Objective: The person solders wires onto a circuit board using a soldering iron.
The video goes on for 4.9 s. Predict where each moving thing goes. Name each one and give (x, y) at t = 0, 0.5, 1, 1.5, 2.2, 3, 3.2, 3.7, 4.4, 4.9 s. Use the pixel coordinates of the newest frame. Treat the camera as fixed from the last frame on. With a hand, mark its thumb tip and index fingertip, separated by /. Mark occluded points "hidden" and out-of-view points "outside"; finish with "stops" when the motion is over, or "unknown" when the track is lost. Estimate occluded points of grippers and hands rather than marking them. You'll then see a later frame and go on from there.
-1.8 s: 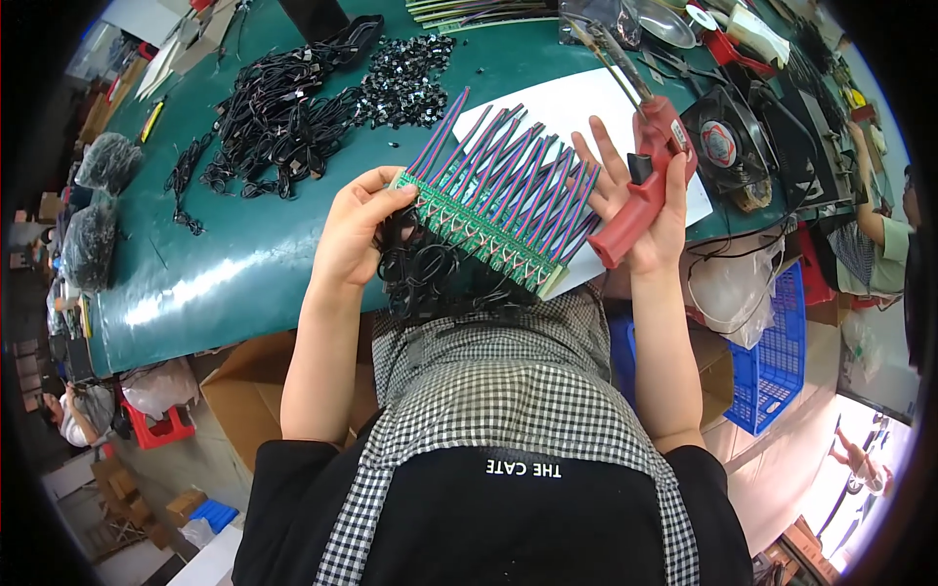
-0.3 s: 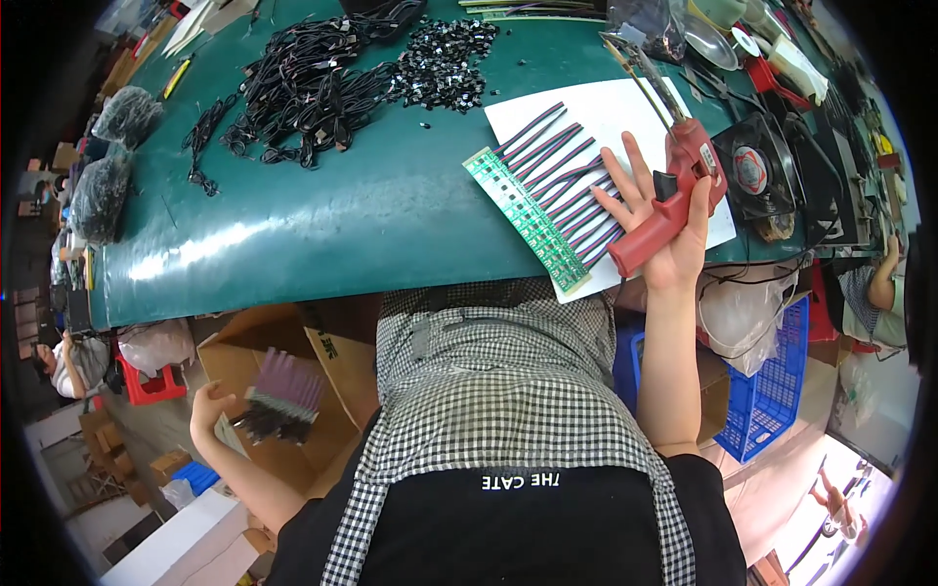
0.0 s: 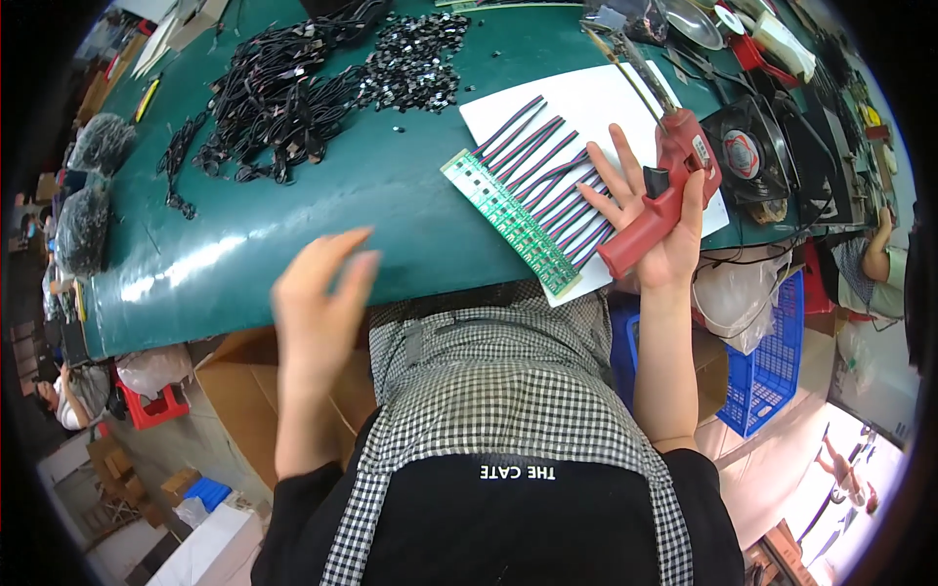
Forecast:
red soldering gun: (680, 167) (707, 221) (728, 233) (696, 234) (670, 210) (667, 259) (662, 255) (669, 257) (635, 277) (639, 282)
green circuit board with ribbon wires: (525, 212) (550, 238) (542, 223) (542, 223) (542, 223) (540, 222) (542, 223) stops
small black component: (399, 129) (399, 129) (394, 137) (456, 161) hidden hidden hidden hidden (482, 172) (480, 172)
left hand: (369, 258)/(358, 231) (533, 274)/(521, 167) (390, 150)/(388, 129) (456, 170)/(463, 160) (498, 201)/(508, 192) (479, 180)/(492, 166) (476, 183)/(491, 170) (470, 177)/(483, 163) (481, 182)/(472, 152) (480, 184)/(472, 151)
right hand: (707, 177)/(653, 127) (725, 223)/(682, 172) (738, 256)/(710, 207) (699, 259)/(659, 222) (676, 225)/(635, 186) (645, 288)/(625, 244) (642, 277)/(622, 240) (650, 287)/(632, 247) (599, 325)/(609, 264) (596, 336)/(611, 268)

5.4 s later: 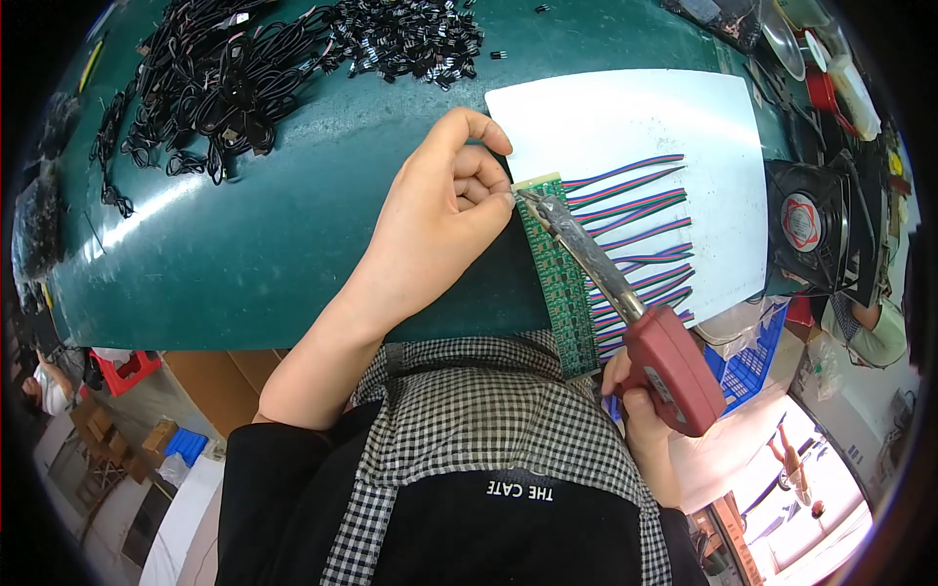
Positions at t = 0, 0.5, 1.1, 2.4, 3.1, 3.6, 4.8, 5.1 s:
red soldering gun: (660, 346) (653, 361) (666, 363) (679, 355) (667, 364) (661, 362) (651, 364) (646, 365)
small black component: hidden hidden hidden hidden (516, 229) (514, 214) stops
left hand: (506, 201)/(503, 154) (506, 199)/(503, 152) (508, 198)/(505, 152) (362, 100)/(364, 90) (509, 225)/(510, 194) (509, 210)/(493, 177) (509, 208)/(492, 186) (511, 206)/(492, 186)
right hand: (603, 390)/(637, 313) (593, 399)/(629, 331) (611, 403)/(636, 325) (637, 401)/(643, 335) (635, 410)/(636, 332) (616, 407)/(633, 322) (594, 408)/(627, 339) (588, 404)/(622, 335)

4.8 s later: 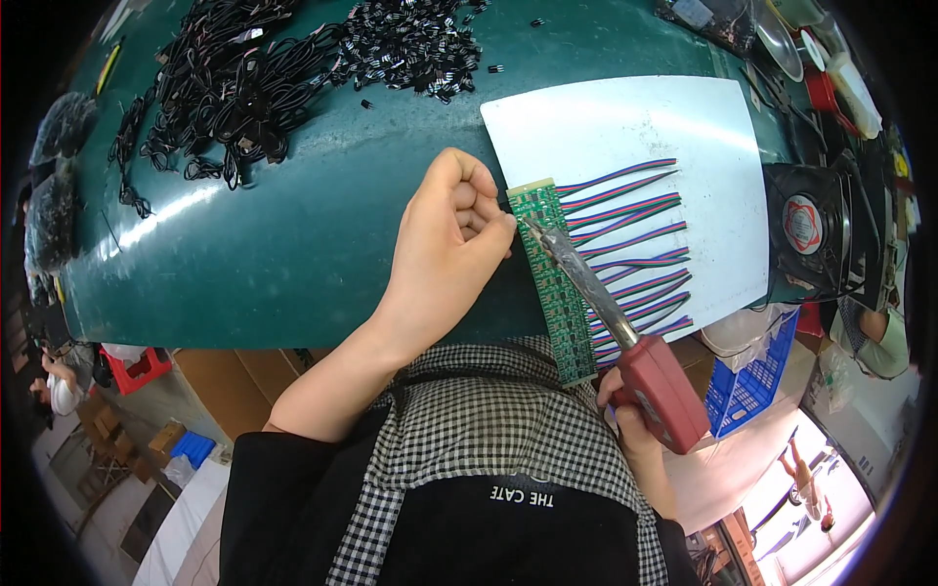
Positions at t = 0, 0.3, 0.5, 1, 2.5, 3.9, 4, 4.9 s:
red soldering gun: (652, 372) (648, 373) (669, 376) (682, 371) (649, 375) (760, 478) (786, 485) (721, 416)
small black component: (365, 104) (365, 104) (365, 104) (359, 105) (517, 237) hidden hidden (517, 239)
left hand: (507, 216)/(490, 194) (509, 213)/(490, 194) (504, 214)/(486, 195) (358, 115)/(360, 87) (506, 236)/(490, 224) (472, 223)/(456, 223) (471, 223)/(454, 222) (428, 118)/(432, 96)
right hand: (595, 416)/(629, 347) (588, 411)/(623, 343) (619, 422)/(630, 348) (645, 415)/(633, 345) (594, 419)/(624, 349) (732, 487)/(746, 421) (769, 489)/(786, 435) (685, 437)/(698, 380)

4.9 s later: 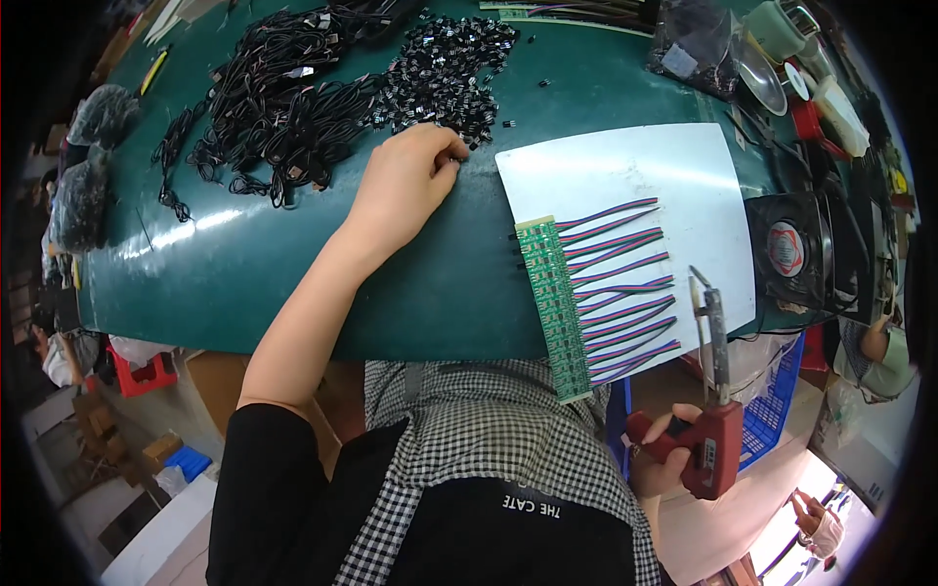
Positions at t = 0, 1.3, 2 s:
red soldering gun: (715, 437) (679, 416) (668, 392)
left hand: (451, 166)/(455, 147) (515, 300)/(517, 294) (575, 406)/(583, 393)
right hand: (680, 456)/(692, 406) (641, 458)/(630, 397) (585, 409)/(606, 377)

